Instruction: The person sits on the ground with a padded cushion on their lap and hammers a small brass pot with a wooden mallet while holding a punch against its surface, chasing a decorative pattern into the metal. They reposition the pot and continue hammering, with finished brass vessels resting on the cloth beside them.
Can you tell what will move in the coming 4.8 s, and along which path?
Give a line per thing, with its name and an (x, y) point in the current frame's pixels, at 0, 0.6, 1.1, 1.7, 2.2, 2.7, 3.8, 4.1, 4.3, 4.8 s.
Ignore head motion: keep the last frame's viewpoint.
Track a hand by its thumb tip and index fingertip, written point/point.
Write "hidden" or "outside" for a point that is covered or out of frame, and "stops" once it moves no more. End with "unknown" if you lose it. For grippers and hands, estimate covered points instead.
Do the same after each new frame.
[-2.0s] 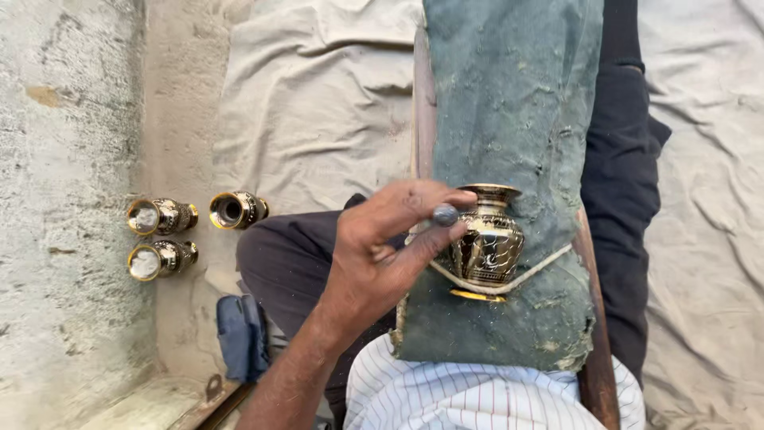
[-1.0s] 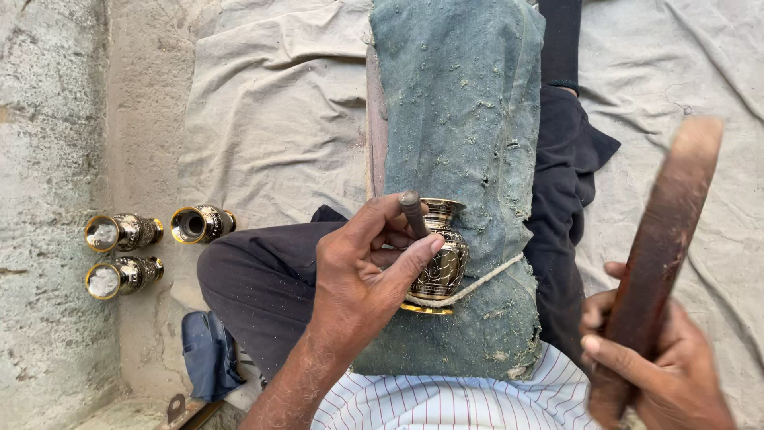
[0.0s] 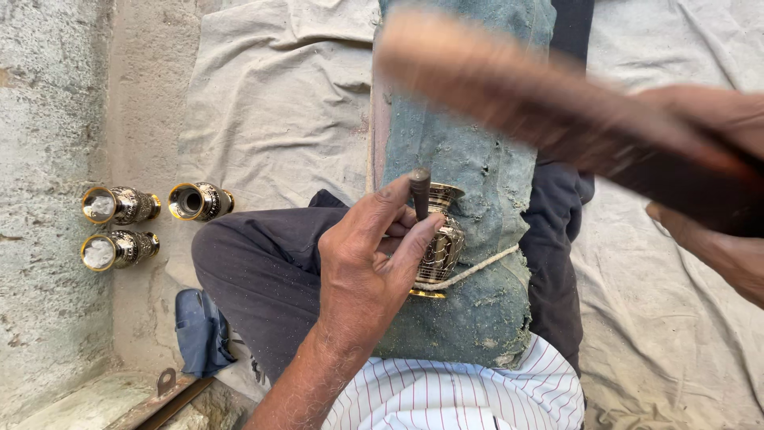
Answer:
wooden mallet stick: (573, 119) (554, 134) (564, 160) (700, 68) (521, 135) (479, 128) (680, 88) (466, 115) (365, 108) (502, 107)
dark metal punch: (420, 197) (410, 198) (408, 202) (400, 198) (398, 202) (397, 200) (393, 214) (391, 211) (406, 231) (401, 218)
left hand: (437, 225)/(421, 179) (434, 223)/(410, 182) (430, 222)/(407, 179) (424, 221)/(399, 185) (426, 221)/(399, 186) (423, 222)/(399, 187) (422, 228)/(403, 214) (425, 228)/(404, 226) (433, 235)/(408, 223) (428, 228)/(409, 220)
right hand: (636, 204)/(631, 151) (632, 183)/(612, 110) (633, 168)/(646, 143) (624, 140)/(624, 101) (629, 159)/(627, 125) (589, 158)/(540, 91) (601, 171)/(561, 97) (589, 173)/(546, 92) (592, 195)/(530, 125) (558, 190)/(507, 116)

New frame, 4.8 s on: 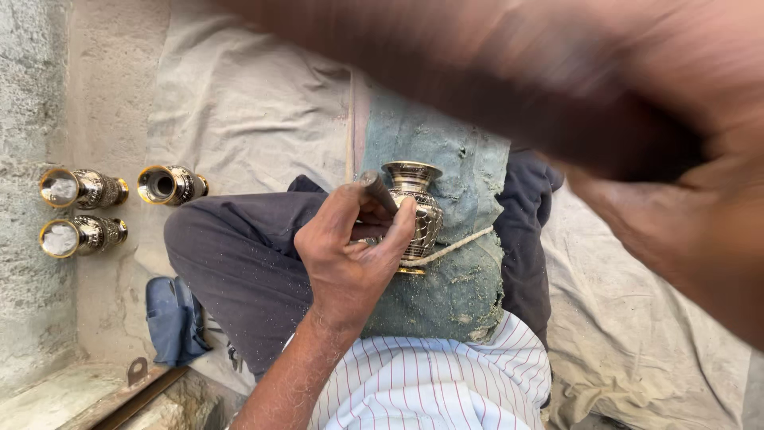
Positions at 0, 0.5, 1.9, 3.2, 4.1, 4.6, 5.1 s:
wooden mallet stick: (477, 78) (477, 195) (465, 140) (455, 138) (494, 103) (523, 109) (476, 161)
dark metal punch: (381, 195) (377, 131) (396, 189) (414, 195) (422, 195) (427, 197) (429, 201)
engraved brass vase: (419, 221) (407, 218) (408, 239) stops
left hand: (407, 205)/(389, 197) (399, 138)/(385, 124) (416, 211)/(397, 167) (426, 217)/(414, 177) (426, 223)/(421, 180) (428, 222)/(424, 181) (429, 223)/(430, 181)
right hand: (527, 162)/(482, 91) (455, 261)/(454, 212) (595, 202)/(577, 135) (583, 199)/(559, 139) (575, 198)/(573, 138) (588, 220)/(589, 164) (576, 215)/(563, 169)

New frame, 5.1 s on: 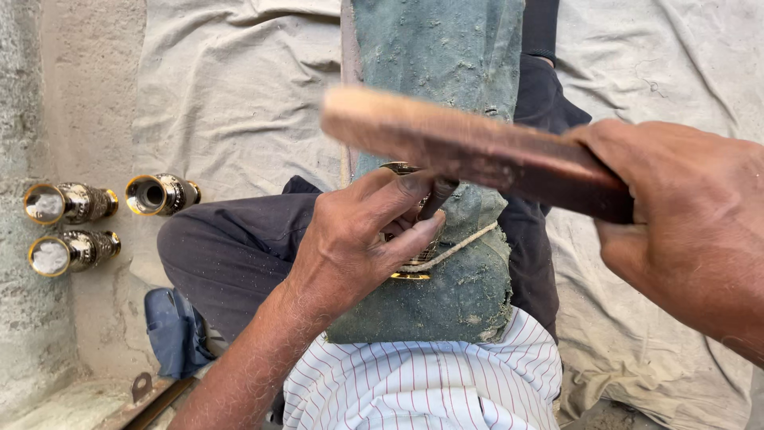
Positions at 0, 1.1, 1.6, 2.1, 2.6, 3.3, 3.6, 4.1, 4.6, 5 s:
wooden mallet stick: (483, 153) (676, 226) (629, 183) (573, 187) (694, 154) (559, 143) (567, 127) (690, 162) (634, 61) (708, 72)
dark metal punch: (437, 198) (465, 187) (475, 195) (467, 190) (463, 181) (457, 174) (455, 172) (451, 171) (444, 169) (440, 168)
left hand: (437, 222)/(437, 177) (449, 222)/(470, 167) (454, 226)/(478, 179) (452, 221)/(472, 171) (449, 216)/(467, 162) (445, 213)/(459, 156) (444, 210)/(456, 150) (441, 207)/(453, 145) (436, 207)/(446, 146) (431, 204)/(438, 145)
right hand: (594, 205)/(579, 156) (577, 245)/(613, 217) (610, 267)/(611, 243) (613, 254)/(617, 218) (600, 201)/(634, 147) (617, 221)/(617, 180) (618, 217)/(619, 169) (608, 189)/(649, 120) (608, 183)/(634, 132) (630, 179)/(646, 134)

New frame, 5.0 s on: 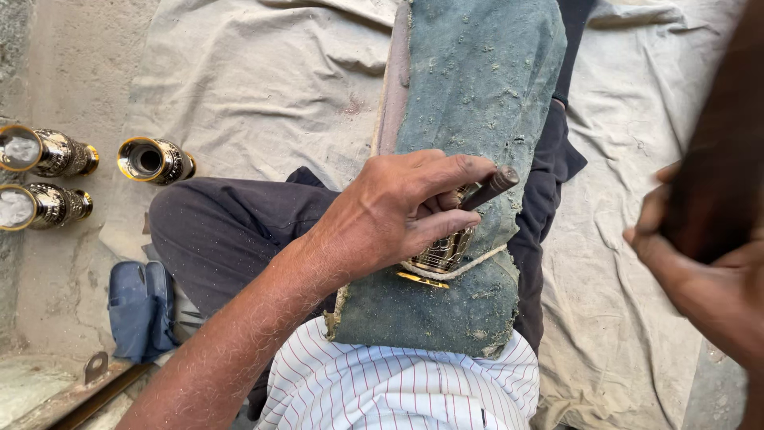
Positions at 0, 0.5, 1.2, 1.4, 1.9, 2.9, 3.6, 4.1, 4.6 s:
wooden mallet stick: (726, 149) (645, 173) (649, 218) (713, 297) (751, 254) (762, 66) (545, 212) (566, 283) (536, 276)
dark metal punch: (487, 191) (481, 189) (489, 207) (491, 198) (440, 177) (420, 200) (388, 186) (427, 162) (378, 206)
engraved brass vase: (439, 245) (439, 245) (439, 245) (439, 245) (439, 245) (439, 245) (441, 230) (443, 227) (414, 217)
left hand: (471, 224)/(491, 169) (470, 222)/(476, 176) (474, 238)/(501, 190) (476, 233)/(497, 181) (459, 211)/(453, 167) (445, 222)/(432, 202) (401, 213)/(402, 177) (438, 183)/(433, 167) (391, 180)/(389, 172)
right hand: (642, 229)/(664, 192) (649, 252)/(649, 214) (679, 263)/(696, 258) (688, 254)/(711, 253) (679, 261)/(694, 264) (690, 147)/(681, 114) (476, 291)/(488, 247) (528, 301)/(536, 289) (512, 291)/(515, 281)

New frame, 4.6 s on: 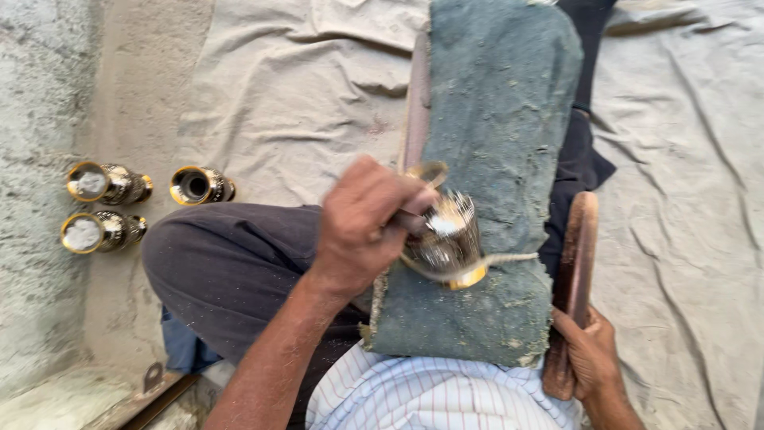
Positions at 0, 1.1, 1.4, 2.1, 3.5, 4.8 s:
wooden mallet stick: (573, 290) (568, 288) (544, 368) (544, 368) (544, 368) hidden
dark metal punch: (409, 222) hidden hidden (463, 238) (432, 271) (459, 229)
engraved brass vase: (444, 232) (301, 142) stops
engraved brass vase: (202, 186) (196, 183) (203, 166) (586, 321) (483, 246) (470, 229)
white rope loop: (466, 269) (466, 269) (466, 269) (503, 263) (489, 281) (477, 264)
left hand: (422, 197)/(419, 189) (204, 203)/(206, 156) (191, 154)/(191, 111) (489, 255)/(485, 230) (462, 278)/(449, 233) (462, 265)/(465, 241)
right hand: (549, 306)/(551, 295) (546, 319)/(559, 303) (548, 350)/(567, 306) (568, 361)/(575, 281) (508, 270)/(501, 213) unknown

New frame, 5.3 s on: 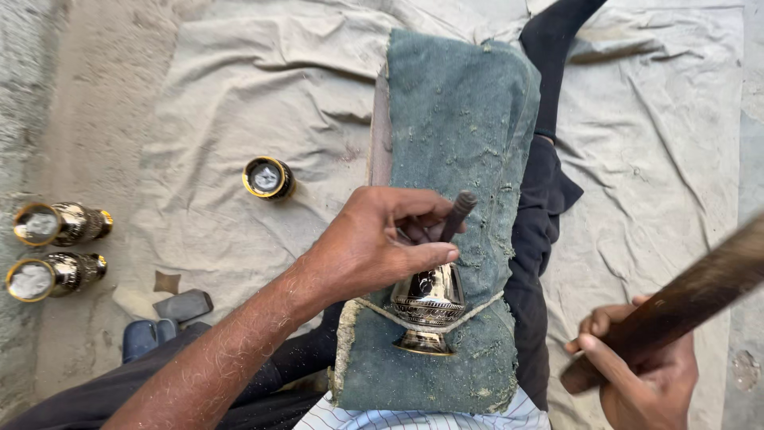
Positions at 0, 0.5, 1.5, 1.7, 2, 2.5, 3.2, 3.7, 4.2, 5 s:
wooden mallet stick: (674, 305) (676, 260) (656, 255) (661, 257) (625, 256) (637, 253) (682, 208) (606, 211) (604, 207) (691, 195)
dark metal punch: (455, 220) (493, 238) (501, 244) (501, 238) (499, 236) (494, 230) (487, 223) (481, 220) (478, 217) (472, 214)
left hand: (451, 260)/(452, 230) (475, 278)/(497, 234) (475, 282)/(505, 239) (477, 278)/(506, 233) (476, 274)/(502, 228) (475, 269)/(496, 221) (474, 263)/(488, 215) (472, 259)/(485, 213) (468, 258)/(477, 204) (462, 257)/(470, 201)
right hand: (582, 340)/(616, 300) (604, 326)/(615, 293) (622, 325)/(620, 291) (627, 319)/(619, 284) (645, 284)/(632, 270) (655, 258)/(650, 257) (624, 283)/(634, 246) (625, 247)/(630, 223) (623, 266)/(623, 226) (638, 261)/(641, 219)

